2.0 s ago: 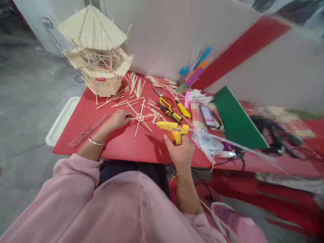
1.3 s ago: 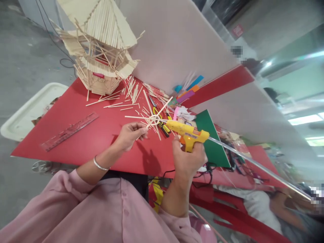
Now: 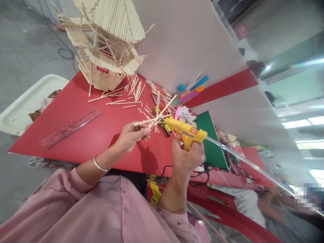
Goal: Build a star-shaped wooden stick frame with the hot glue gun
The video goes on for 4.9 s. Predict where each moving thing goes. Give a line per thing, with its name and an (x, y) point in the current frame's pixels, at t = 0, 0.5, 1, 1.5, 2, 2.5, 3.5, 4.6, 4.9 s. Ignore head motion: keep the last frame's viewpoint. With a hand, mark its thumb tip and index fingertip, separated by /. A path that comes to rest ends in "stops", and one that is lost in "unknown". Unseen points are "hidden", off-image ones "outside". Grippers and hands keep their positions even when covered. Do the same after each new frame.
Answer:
star-shaped wooden stick frame: (156, 120) (154, 120) (154, 119) (155, 119) (156, 125) (158, 138) (170, 149) (165, 129) (165, 131)
yellow hot glue gun: (187, 132) (183, 131) (183, 131) (187, 133) (194, 138) (204, 153) (207, 159) (205, 147) (202, 144)
left hand: (153, 130)/(146, 128) (152, 129)/(146, 129) (151, 129)/(145, 129) (151, 130)/(146, 130) (153, 133)/(146, 131) (153, 136)/(151, 134) (158, 137)/(163, 142) (157, 131)/(155, 133) (160, 136)/(154, 136)
right hand: (180, 137)/(183, 145) (179, 136)/(178, 143) (179, 137)/(179, 144) (181, 138)/(184, 146) (185, 143)/(191, 151) (196, 157)/(201, 167) (202, 165)/(206, 173) (194, 150)/(198, 158) (194, 149)/(198, 157)

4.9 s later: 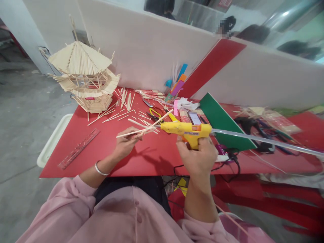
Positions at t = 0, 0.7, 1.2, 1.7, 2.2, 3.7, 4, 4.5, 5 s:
star-shaped wooden stick frame: (149, 129) (149, 129) (149, 129) (149, 129) (149, 130) (148, 141) (149, 140) stops
yellow hot glue gun: (188, 130) (186, 133) (187, 133) (188, 134) (187, 135) (188, 138) stops
left hand: (144, 135)/(142, 137) (145, 136)/(143, 137) (145, 136)/(142, 137) (145, 135)/(142, 138) (142, 134)/(141, 137) (135, 136)/(138, 139) (133, 138)/(136, 141) (132, 137)/(127, 132) (134, 137)/(135, 137)
right hand: (182, 138)/(189, 144) (183, 140)/(189, 148) (186, 140)/(186, 143) (186, 141)/(187, 144) (187, 141)/(187, 145) (186, 147)/(190, 148) (191, 147)/(195, 150) (190, 147)/(196, 150) (191, 147)/(199, 153)

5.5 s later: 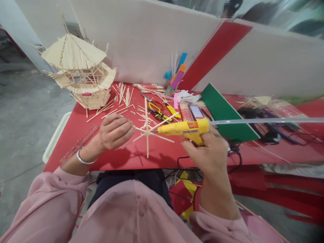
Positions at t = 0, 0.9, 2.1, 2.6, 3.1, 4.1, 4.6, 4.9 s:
star-shaped wooden stick frame: (147, 131) (149, 126) (147, 123) (147, 123) (146, 124) (143, 124) stops
yellow hot glue gun: (186, 129) (193, 130) (189, 128) (191, 129) (181, 125) (169, 122) stops
right hand: (188, 138)/(193, 143) (191, 135)/(190, 133) (187, 134)/(188, 137) (186, 133)/(187, 129) (178, 130)/(181, 133) (174, 130)/(173, 130) (172, 130)/(171, 129) (171, 130)/(170, 126)

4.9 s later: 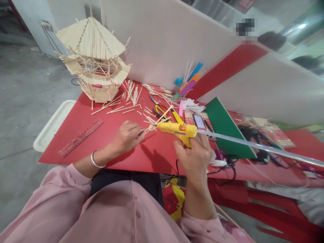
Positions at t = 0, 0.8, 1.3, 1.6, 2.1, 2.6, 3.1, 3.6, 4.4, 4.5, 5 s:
star-shaped wooden stick frame: (152, 126) (153, 126) (153, 127) (153, 127) (152, 125) (152, 125) (151, 120) (150, 120) (149, 120) (149, 120) (149, 124)
yellow hot glue gun: (179, 130) (179, 130) (178, 130) (176, 130) (176, 130) (170, 129) (169, 127) (167, 125) (175, 128) (176, 127) (170, 127)
left hand: (145, 131)/(143, 134) (144, 130)/(142, 134) (143, 130)/(143, 134) (143, 130)/(144, 133) (145, 129)/(143, 132) (143, 129)/(141, 131) (144, 127)/(141, 127) (145, 127)/(141, 127) (142, 126)/(140, 127) (141, 126)/(140, 127) (143, 128)/(140, 132)
right hand: (182, 138)/(182, 134) (183, 139)/(182, 139) (182, 138)/(181, 136) (179, 138)/(180, 138) (178, 137)/(179, 141) (176, 137)/(175, 132) (173, 137)/(175, 128) (170, 136)/(171, 129) (175, 137)/(177, 131) (176, 137)/(179, 130) (172, 137)/(173, 131)

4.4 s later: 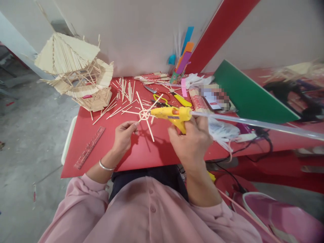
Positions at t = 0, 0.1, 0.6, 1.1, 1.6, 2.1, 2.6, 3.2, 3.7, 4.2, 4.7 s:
star-shaped wooden stick frame: (144, 115) (145, 115) (145, 119) (145, 123) (145, 125) (145, 125) (146, 125) (147, 124) (147, 123) (145, 125) (143, 128)
yellow hot glue gun: (174, 115) (175, 114) (168, 116) (164, 120) (164, 121) (164, 121) (165, 121) (175, 119) (170, 121) (164, 122) (161, 124)
left hand: (139, 123)/(137, 125) (138, 124)/(137, 125) (141, 125)/(139, 130) (140, 129)/(140, 134) (140, 130)/(140, 135) (140, 130)/(140, 135) (140, 130)/(140, 135) (140, 129)/(140, 134) (141, 128)/(140, 134) (139, 131)/(138, 138) (137, 133)/(137, 138)
right hand: (176, 125)/(177, 117) (177, 125)/(178, 116) (173, 126)/(173, 119) (168, 128)/(168, 122) (167, 129)/(168, 123) (167, 129)/(169, 124) (169, 129)/(170, 124) (176, 128)/(177, 124) (173, 129)/(175, 124) (168, 130)/(170, 123) (165, 131)/(167, 126)

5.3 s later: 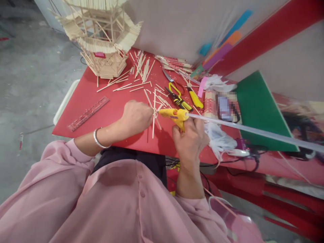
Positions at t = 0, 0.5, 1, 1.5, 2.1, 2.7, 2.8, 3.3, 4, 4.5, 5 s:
star-shaped wooden stick frame: (154, 113) (169, 118) (172, 121) (170, 119) (170, 113) (168, 110) (167, 110) (165, 109) stops
yellow hot glue gun: (176, 115) (187, 123) (191, 125) (190, 124) (196, 122) (193, 118) (191, 117) (187, 118) (192, 118) (189, 119) (188, 120)
left hand: (149, 114)/(145, 119) (161, 120)/(156, 124) (164, 123)/(158, 125) (162, 120)/(156, 124) (164, 116)/(155, 122) (162, 114)/(152, 120) (163, 113)/(152, 120) (162, 113)/(151, 120) (155, 113)/(149, 121) stops
right hand: (178, 125)/(180, 118) (191, 133)/(190, 125) (195, 136)/(194, 128) (193, 135)/(194, 128) (184, 127)/(199, 125) (188, 124)/(196, 122) (187, 124)/(194, 123) (184, 125)/(190, 122) (188, 124)/(197, 118) (186, 126)/(195, 118) (186, 125)/(193, 118)

